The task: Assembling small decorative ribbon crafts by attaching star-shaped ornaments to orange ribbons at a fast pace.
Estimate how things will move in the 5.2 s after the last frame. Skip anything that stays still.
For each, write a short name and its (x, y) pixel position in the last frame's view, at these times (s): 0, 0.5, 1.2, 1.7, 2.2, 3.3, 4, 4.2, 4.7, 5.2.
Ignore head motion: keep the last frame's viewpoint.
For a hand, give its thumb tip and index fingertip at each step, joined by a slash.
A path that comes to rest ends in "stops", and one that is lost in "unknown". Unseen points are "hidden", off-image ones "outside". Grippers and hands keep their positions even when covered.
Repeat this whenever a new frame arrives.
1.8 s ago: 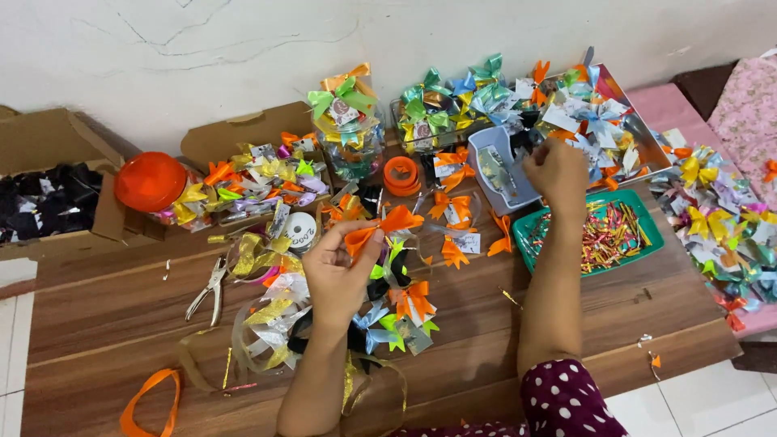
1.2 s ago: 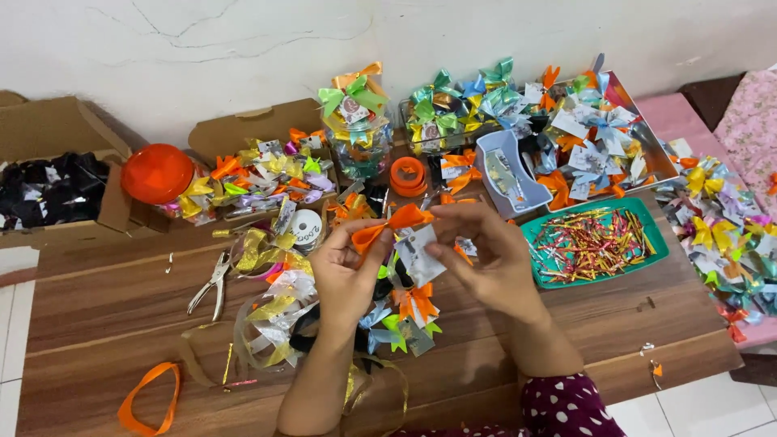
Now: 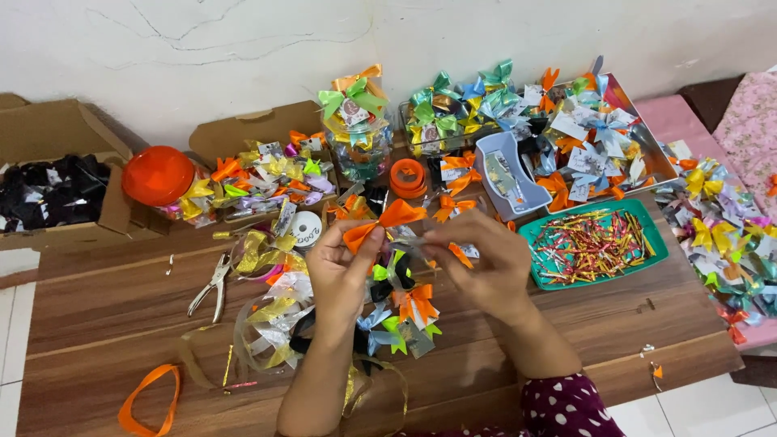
orange ribbon bow: (382, 223) (377, 219) (376, 216) (377, 216) (382, 218) (393, 210) (398, 246) stops
small printed paper tag: (407, 242) (407, 238) (407, 242) (407, 243) (409, 246) (420, 224) (422, 253) stops
left hand: (380, 234)/(376, 226) (373, 232)/(370, 227) (371, 225)/(370, 224) (375, 226)/(378, 221) (380, 231)/(381, 231) (390, 238)/(390, 227) (414, 245)/(410, 233) (418, 246)/(416, 238) (419, 242)/(417, 233) (413, 242)/(410, 231)
right hand: (424, 248)/(422, 233) (398, 254)/(394, 267) (412, 253)/(385, 255) (419, 251)/(383, 264) (412, 250)/(390, 268) (412, 238)/(396, 225) (429, 222)/(411, 241) (424, 219)/(411, 229) (420, 228)/(416, 229) (422, 225)/(421, 236)

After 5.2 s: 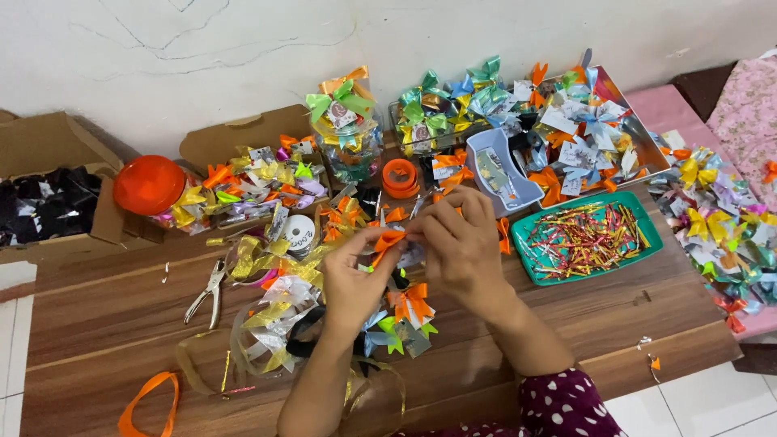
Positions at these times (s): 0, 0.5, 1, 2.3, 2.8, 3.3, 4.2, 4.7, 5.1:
orange ribbon bow: (387, 242) (391, 228) (391, 226) (388, 235) (391, 223) (375, 213) (400, 223) (396, 228) (396, 213)
small printed paper tag: (412, 254) (400, 253) (397, 245) (401, 262) (399, 234) (392, 210) (415, 246) (407, 251) (405, 235)
left hand: (402, 243)/(398, 231) (400, 242)/(395, 223) (392, 231)/(384, 220) (397, 235)/(386, 227) (394, 231)/(367, 199) (346, 218)/(358, 200) (394, 234)/(386, 218) (398, 239)/(390, 232) (380, 223)/(385, 233)
right hand: (409, 225)/(409, 236) (405, 244)/(408, 238) (423, 232)/(414, 201) (401, 250)/(402, 193) (414, 225)/(422, 179) (405, 222)/(388, 225) (410, 221)/(413, 193) (397, 230)/(400, 195) (407, 215)/(416, 169)

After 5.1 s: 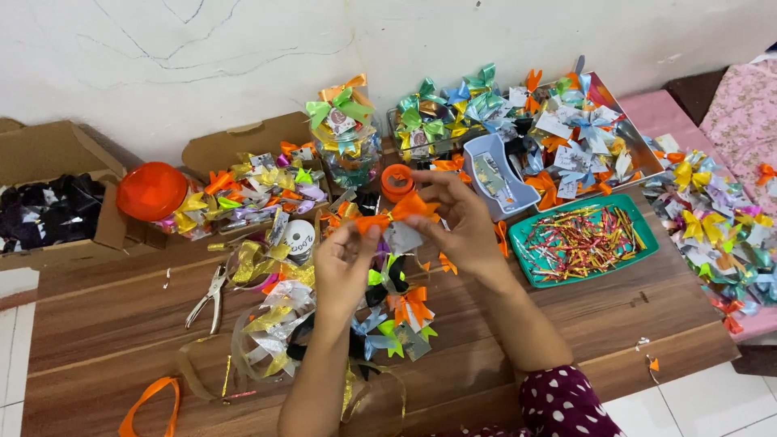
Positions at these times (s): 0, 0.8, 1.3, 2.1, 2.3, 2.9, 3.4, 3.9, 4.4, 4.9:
orange ribbon bow: (393, 215) (481, 146) (587, 109) (582, 120) stops
small printed paper tag: (403, 237) (483, 167) (585, 128) (573, 134) stops
orange bow with tag: hidden (450, 217) (450, 217) (450, 217) (450, 217) (402, 223) (396, 202) (387, 214) stops
orange bow with tag: hidden (449, 261) (449, 261) (449, 261) (449, 261) (449, 261) (449, 261) (449, 261) (436, 273) hidden
left hand: (379, 226)/(384, 236) (358, 221)/(342, 199) (364, 226)/(357, 205) (327, 231)/(324, 209) (327, 233)/(326, 215) (332, 232)/(331, 215) (334, 233)/(334, 215) (334, 231)/(333, 215) (328, 234)/(327, 217) (324, 236)/(325, 218)
right hand: (406, 218)/(413, 174) (494, 163)/(520, 115) (596, 116)/(625, 108) (455, 175)/(450, 167) (404, 222)/(395, 212) (414, 201)/(412, 199) (423, 187)/(418, 174) (444, 220)/(439, 208) (431, 273)/(439, 245) (411, 247)/(411, 240)

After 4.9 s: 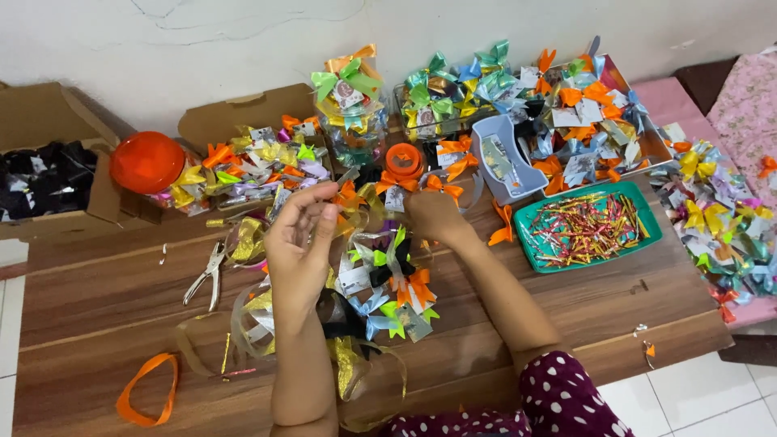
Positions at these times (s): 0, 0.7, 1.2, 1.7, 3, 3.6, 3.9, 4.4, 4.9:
short sheer gold ribbon: hidden (408, 222) (416, 277) (442, 305) stops
sheer gold ribbon strip: hidden hidden hidden hidden (472, 202) (440, 229) (445, 216) (420, 211) (395, 211)
left hand: (332, 207)/(333, 190) (422, 242)/(401, 208) (420, 237)/(408, 209) (354, 202)/(353, 195) (362, 223)/(377, 201) (404, 236)/(389, 178) (399, 228)/(403, 213) (379, 210)/(376, 207) (387, 220)/(374, 219)
right hand: (413, 227)/(413, 220) (408, 196)/(412, 152) (422, 200)/(410, 162) (396, 218)/(393, 209) (483, 214)/(457, 149) (453, 244)/(407, 208) (458, 233)/(427, 175) (430, 225)/(442, 163) (410, 215)/(422, 168)

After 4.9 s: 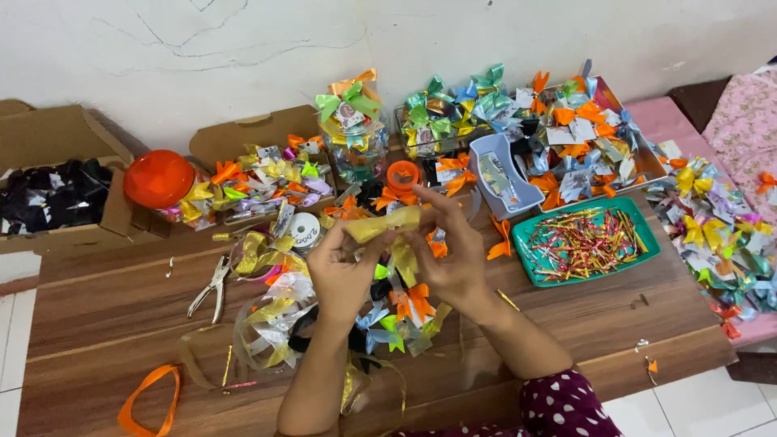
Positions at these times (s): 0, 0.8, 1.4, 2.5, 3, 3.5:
sheer gold ribbon strip: (393, 226) (387, 217) (397, 230) (399, 239) (397, 239) (404, 241)
left hand: (386, 235)/(373, 234) (396, 237)/(382, 219) (395, 244)/(388, 215) (403, 242)/(399, 228) (395, 252)/(393, 240) (403, 245)/(397, 234)
right hand: (408, 230)/(418, 184) (398, 245)/(412, 176) (405, 246)/(402, 182) (415, 228)/(398, 224) (411, 235)/(400, 245) (436, 216)/(409, 200)

